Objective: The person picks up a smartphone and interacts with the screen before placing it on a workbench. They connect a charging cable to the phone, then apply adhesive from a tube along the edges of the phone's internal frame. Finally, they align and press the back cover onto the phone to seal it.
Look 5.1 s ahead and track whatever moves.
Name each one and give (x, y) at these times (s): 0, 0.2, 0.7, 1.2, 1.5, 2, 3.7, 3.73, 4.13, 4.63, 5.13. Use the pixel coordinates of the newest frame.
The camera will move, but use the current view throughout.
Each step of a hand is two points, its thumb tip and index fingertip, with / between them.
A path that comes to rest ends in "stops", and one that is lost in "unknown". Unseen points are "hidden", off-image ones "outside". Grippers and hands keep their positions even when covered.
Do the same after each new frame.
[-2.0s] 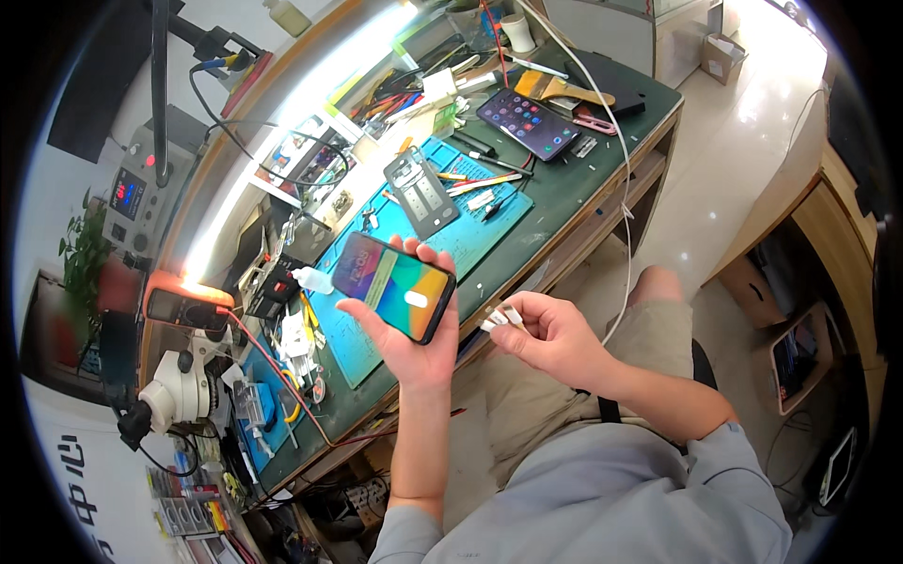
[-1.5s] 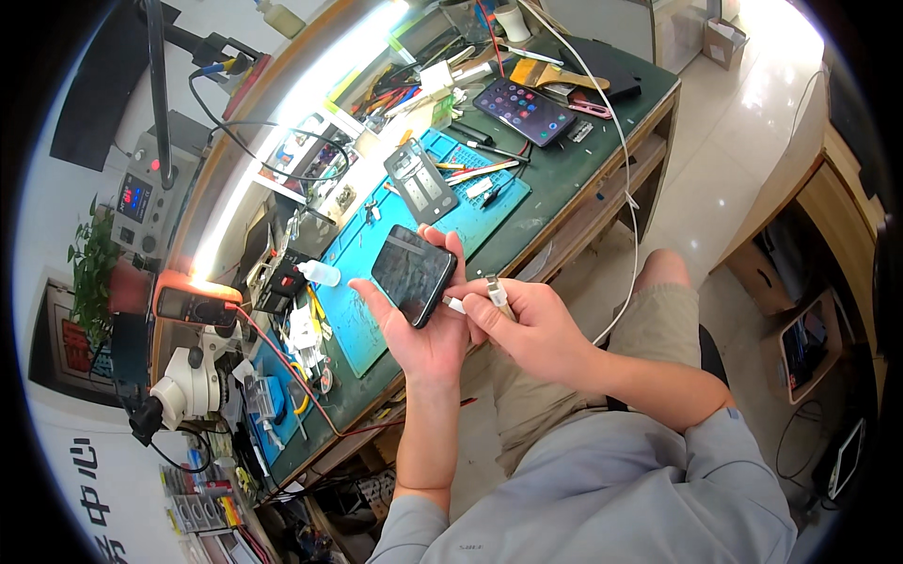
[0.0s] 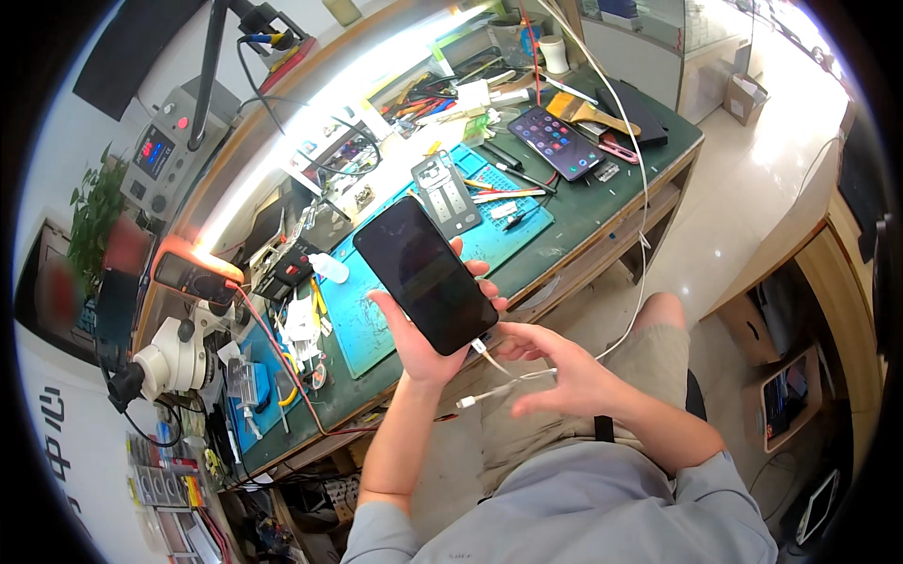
black smartphone with open back: (425, 275) (410, 265) (413, 268) (413, 266) (401, 285) (409, 294) stops
white multi-head charging cable: (543, 374) (521, 359) (507, 351) (496, 344) (579, 337) (540, 300) (493, 266) stops
white and blue B-7000 glue tube: hidden hidden hidden hidden hidden hidden (446, 46) (450, 52) (526, 289) (536, 394) (524, 373)
small white glue cap: hidden hidden hidden hidden hidden hidden hidden hidden (470, 338) (471, 399) (452, 389)
left hand: (364, 289)/(453, 241) (361, 265)/(442, 237) (376, 261)/(443, 244) (375, 260)/(446, 245) (386, 285)/(423, 274) (415, 357)/(437, 343) (431, 350)/(436, 336) (431, 349)/(436, 336) (501, 361)/(477, 321) (464, 388)/(486, 418) (441, 379)/(455, 415)
right hand: (511, 418)/(502, 329) (551, 399)/(547, 334) (659, 326)/(656, 324) (593, 342)/(594, 340) (454, 320)/(442, 288) (439, 254)/(434, 258) (457, 54)/(460, 45) (464, 59)/(468, 50) (519, 338)/(504, 287) (517, 415)/(495, 391) (519, 392)/(504, 367)

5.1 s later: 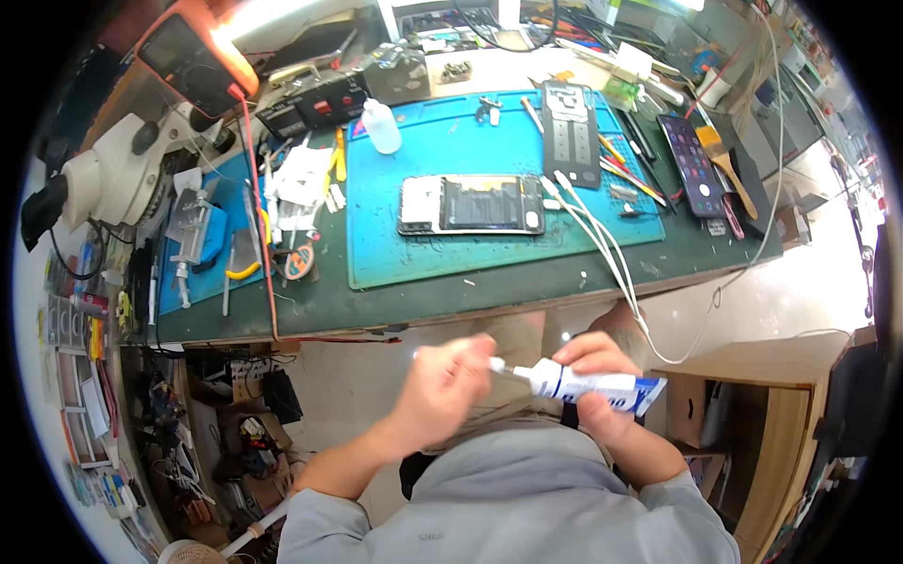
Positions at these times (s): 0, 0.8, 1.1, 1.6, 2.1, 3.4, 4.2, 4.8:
white and blue B-7000 glue tube: (590, 386) (611, 316) (555, 211) (458, 166) (446, 157) (446, 167) stops
small white glue cap: (495, 365) (358, 243) (346, 239) stops
left hand: (484, 345)/(472, 389) (355, 257)/(350, 238) (384, 263)/(383, 244) (437, 299)/(408, 258) stops
right hand: (576, 405)/(568, 367) (622, 317)/(595, 282) (545, 212)/(518, 194) (426, 183)/(427, 184) (420, 188)/(423, 178) (422, 202)/(419, 190) stops

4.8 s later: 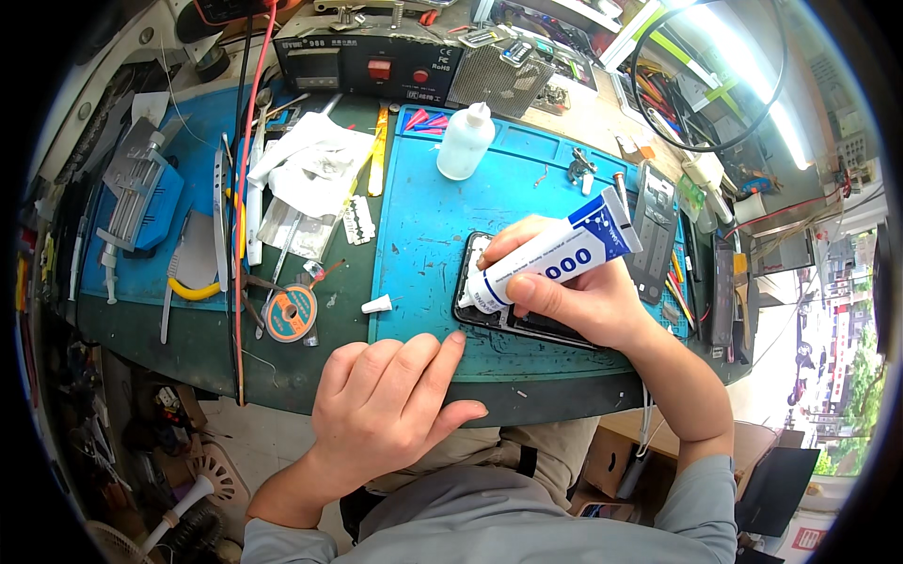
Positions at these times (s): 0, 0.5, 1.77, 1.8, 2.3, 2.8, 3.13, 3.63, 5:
white and blue B-7000 glue tube: (553, 254) (553, 254) (558, 252) (560, 252) (561, 250) (562, 246) (561, 246) (562, 237) (563, 230)
right hand: (511, 290)/(492, 256) (510, 293)/(492, 257) (513, 285)/(498, 249) (513, 286)/(499, 248) (513, 281)/(501, 245) (516, 273)/(504, 238) (516, 275)/(504, 239) (519, 266)/(506, 233) (520, 255)/(509, 221)

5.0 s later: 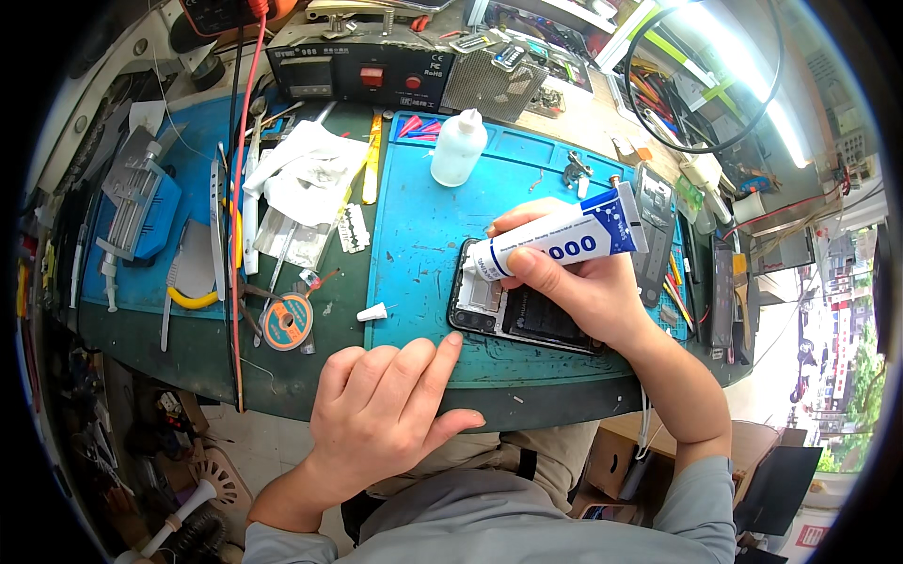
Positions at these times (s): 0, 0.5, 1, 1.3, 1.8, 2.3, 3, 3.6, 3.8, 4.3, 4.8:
white and blue B-7000 glue tube: (557, 235) (558, 231) (560, 225) (562, 224) (559, 226) (560, 223) (565, 220) (577, 214) (579, 211) (589, 215) (605, 223)
right hand: (513, 262)/(503, 227) (513, 253)/(505, 219) (515, 246)/(506, 213) (515, 246)/(508, 214) (516, 246)/(505, 216) (516, 241)/(506, 210) (517, 237)/(513, 207) (521, 233)/(518, 207) (524, 232)/(520, 205) (535, 238)/(532, 213) (554, 239)/(548, 226)

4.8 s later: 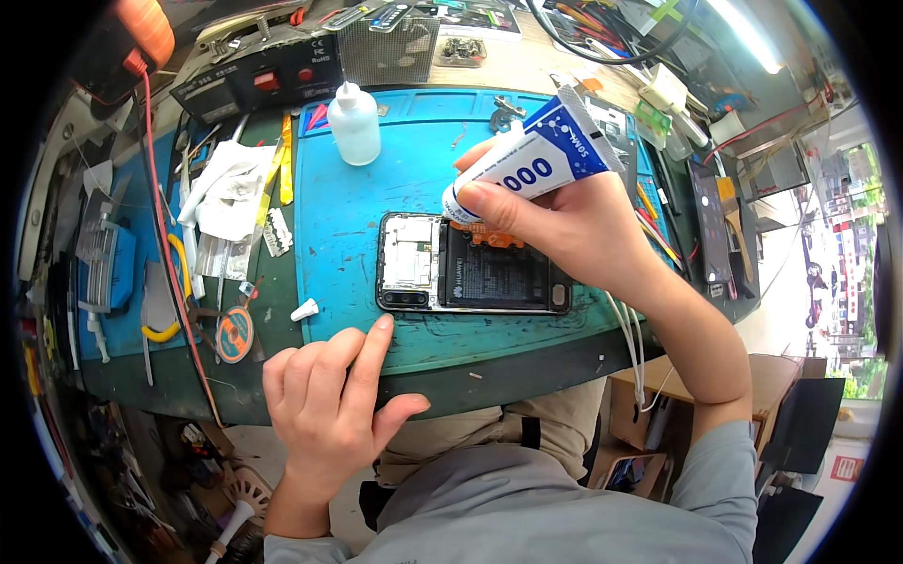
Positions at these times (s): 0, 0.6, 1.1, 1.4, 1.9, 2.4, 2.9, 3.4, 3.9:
white and blue B-7000 glue tube: (532, 164) (551, 167) (569, 170) (582, 174) (602, 180) (623, 187) (634, 194) (632, 204) (636, 218)
right hand: (469, 195)/(470, 181) (490, 196)/(491, 188) (514, 199)/(513, 187) (530, 203)/(529, 191) (554, 207)/(552, 197) (578, 210)/(576, 201) (592, 214)/(589, 203) (589, 224)/(589, 211) (590, 243)/(590, 219)

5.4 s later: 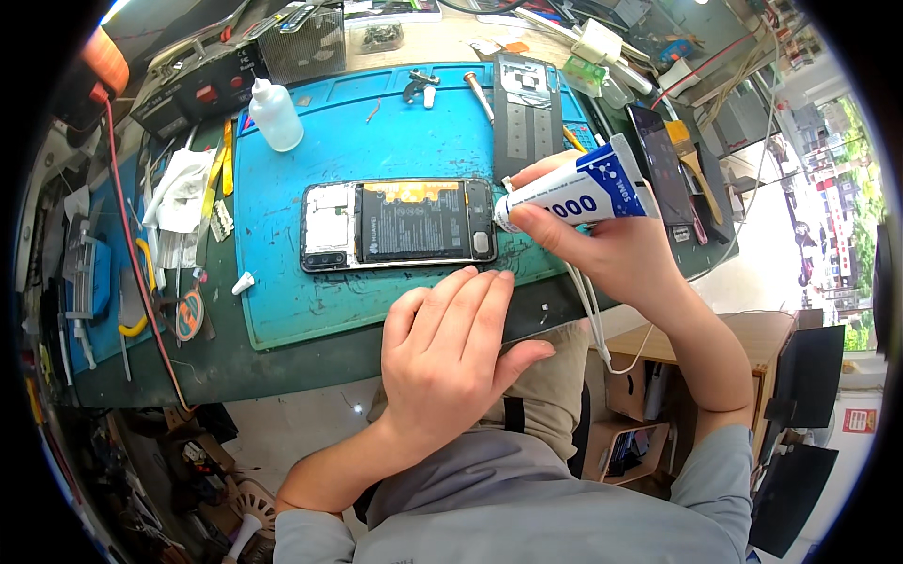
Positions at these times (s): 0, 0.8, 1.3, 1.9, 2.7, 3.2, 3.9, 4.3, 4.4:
white and blue B-7000 glue tube: (576, 193) (581, 216) (581, 227) (577, 237) (468, 269) (404, 275) (387, 289) (391, 264) (397, 256)
left hand: (548, 345)/(503, 278) (553, 351)/(503, 281) (550, 356)/(500, 286) (547, 363)/(496, 292) (289, 367)/(273, 320) (312, 371)/(290, 319) (321, 364)/(293, 316) stops
right hand: (518, 218)/(524, 193) (528, 242)/(528, 205) (523, 255)/(531, 222) (525, 267)/(524, 231) (416, 291)/(408, 229) (352, 301)/(354, 237) (345, 306)/(337, 249) (346, 285)/(342, 235) (348, 278)/(348, 231)

